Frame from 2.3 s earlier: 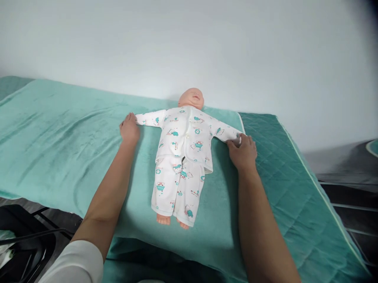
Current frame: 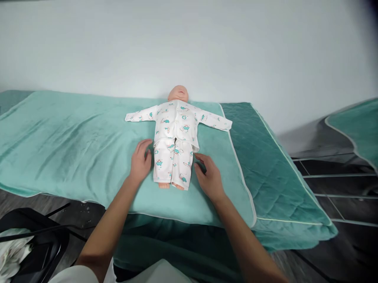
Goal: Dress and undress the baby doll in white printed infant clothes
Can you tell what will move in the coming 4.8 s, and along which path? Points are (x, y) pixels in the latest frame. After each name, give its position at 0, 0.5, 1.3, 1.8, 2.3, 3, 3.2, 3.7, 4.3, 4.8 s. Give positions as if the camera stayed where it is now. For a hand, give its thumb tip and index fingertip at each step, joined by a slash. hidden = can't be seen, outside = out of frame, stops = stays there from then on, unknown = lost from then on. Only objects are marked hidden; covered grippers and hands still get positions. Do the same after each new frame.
left hand: (149, 152)/(155, 142) (150, 155)/(159, 148) (166, 188)/(164, 178) (165, 183)/(161, 178) (163, 183)/(159, 178) (160, 187)/(159, 183) (162, 187)/(164, 180) (160, 153)/(160, 146) (168, 142)/(170, 142) (153, 135)/(155, 137)
right hand: (196, 164)/(194, 155) (193, 154)/(193, 144) (180, 190)/(182, 186) (186, 192)/(186, 190) (169, 180)/(167, 180) (179, 189)/(175, 188) (179, 191)/(172, 190) (187, 157)/(187, 151) (182, 142)/(177, 140) (198, 137)/(197, 138)

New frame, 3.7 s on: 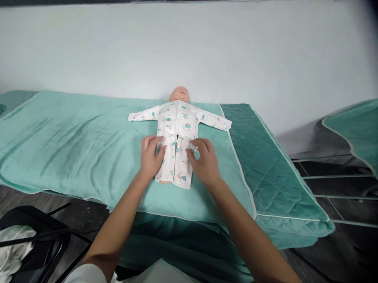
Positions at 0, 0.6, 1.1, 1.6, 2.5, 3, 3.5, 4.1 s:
left hand: (163, 150)/(163, 143) (170, 139)/(172, 139) (156, 133)/(157, 135) (161, 124)/(161, 124) (150, 117)/(154, 118) (130, 116)/(133, 113) (131, 120)/(125, 116) (130, 132)/(127, 127)
right hand: (189, 154)/(189, 148) (184, 140)/(179, 137) (199, 135)/(198, 136) (197, 127)/(197, 126) (204, 121)/(201, 119) (224, 119)/(223, 116) unknown

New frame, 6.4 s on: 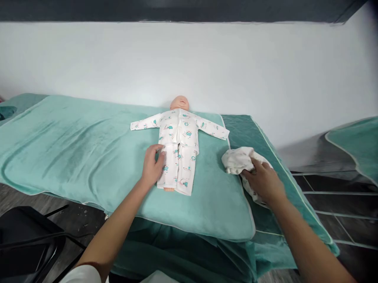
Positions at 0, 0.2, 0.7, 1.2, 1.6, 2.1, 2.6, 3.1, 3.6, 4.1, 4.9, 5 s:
cream crumpled baby garment: (248, 170) (249, 170) (260, 178) stops
left hand: (162, 153)/(164, 148) (163, 156)/(166, 151) (168, 126)/(171, 123) (179, 112)/(183, 110) (179, 112)/(184, 110) (179, 112)/(184, 110) (178, 113)/(185, 112) (179, 113)/(185, 111) (177, 120)/(182, 118) stops
right hand: (245, 166)/(250, 158) (240, 168)/(249, 158) (194, 138)/(194, 129) (185, 113)/(183, 111) (185, 113)/(182, 112) (184, 114)/(182, 108) (184, 115)/(181, 109) (185, 115)/(183, 109) (187, 120)/(183, 120) (187, 124)/(181, 120) (183, 125)/(181, 121) (183, 125)/(183, 121)

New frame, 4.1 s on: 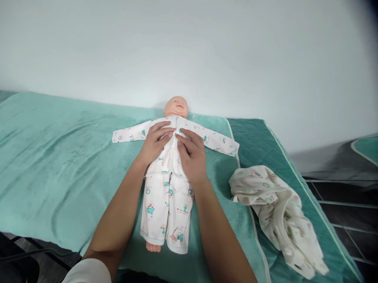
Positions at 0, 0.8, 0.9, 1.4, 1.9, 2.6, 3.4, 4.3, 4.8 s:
left hand: (171, 134)/(177, 131) (173, 134)/(177, 134) (173, 134)/(178, 134) (175, 138)/(183, 135) (173, 149)/(172, 151) (171, 150)/(170, 152) (174, 150)/(171, 151) (152, 127)/(152, 122) (147, 125)/(150, 121)
right hand: (182, 142)/(173, 136) (177, 143)/(174, 136) (177, 143)/(177, 137) (184, 141)/(183, 142) (176, 148)/(177, 149) (176, 150)/(175, 151) (173, 150)/(175, 151) (196, 134)/(200, 125) (201, 126)/(195, 123)

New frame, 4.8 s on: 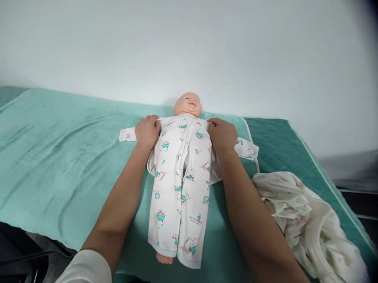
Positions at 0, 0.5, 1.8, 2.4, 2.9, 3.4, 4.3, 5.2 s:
baby doll: (184, 154) (184, 154) (194, 159) (187, 157) (187, 154) (184, 154) (175, 152) (164, 148)
white printed baby shirt: (184, 144) (181, 144) (161, 151) (159, 154) (185, 147) (209, 145) (216, 156) (209, 151)
left hand: (155, 123)/(158, 119) (151, 124)/(154, 121) (142, 132)/(147, 127) (149, 131)/(151, 126) (148, 134)/(149, 123) (213, 131)/(213, 132) (216, 137)/(215, 136) (193, 124)/(198, 119)
right hand: (214, 126)/(208, 122) (197, 120)/(190, 114) (176, 122)/(174, 121) (165, 127)/(162, 118) (214, 133)/(210, 125) (223, 132)/(220, 129) (226, 133)/(222, 130) (236, 136)/(230, 133)

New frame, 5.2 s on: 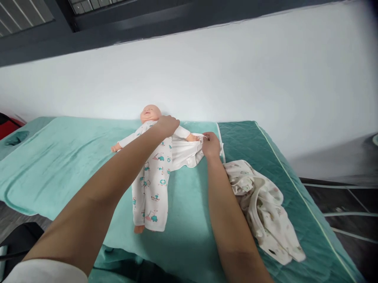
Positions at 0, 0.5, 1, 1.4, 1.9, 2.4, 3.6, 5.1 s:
white printed baby shirt: (188, 152) (187, 152) (188, 153) (186, 155) (189, 153) (184, 152) (176, 150) (176, 150)
white printed baby pants: (151, 182) (151, 182) (151, 182) (151, 182) (151, 182) (151, 182) (142, 182) (148, 177)
left hand: (168, 131)/(174, 127) (168, 133)/(174, 128) (173, 135)/(179, 132) (172, 134)/(178, 133) (176, 135)/(181, 133) (166, 133)/(167, 129) (149, 138)/(148, 139) (142, 147)/(139, 147)
right hand: (205, 138)/(202, 136) (203, 138)/(200, 134) (203, 135)/(201, 132) (199, 137)/(200, 134) (206, 134)/(205, 131) (188, 134)/(187, 134) (163, 146)/(167, 150) (163, 156)/(167, 154)

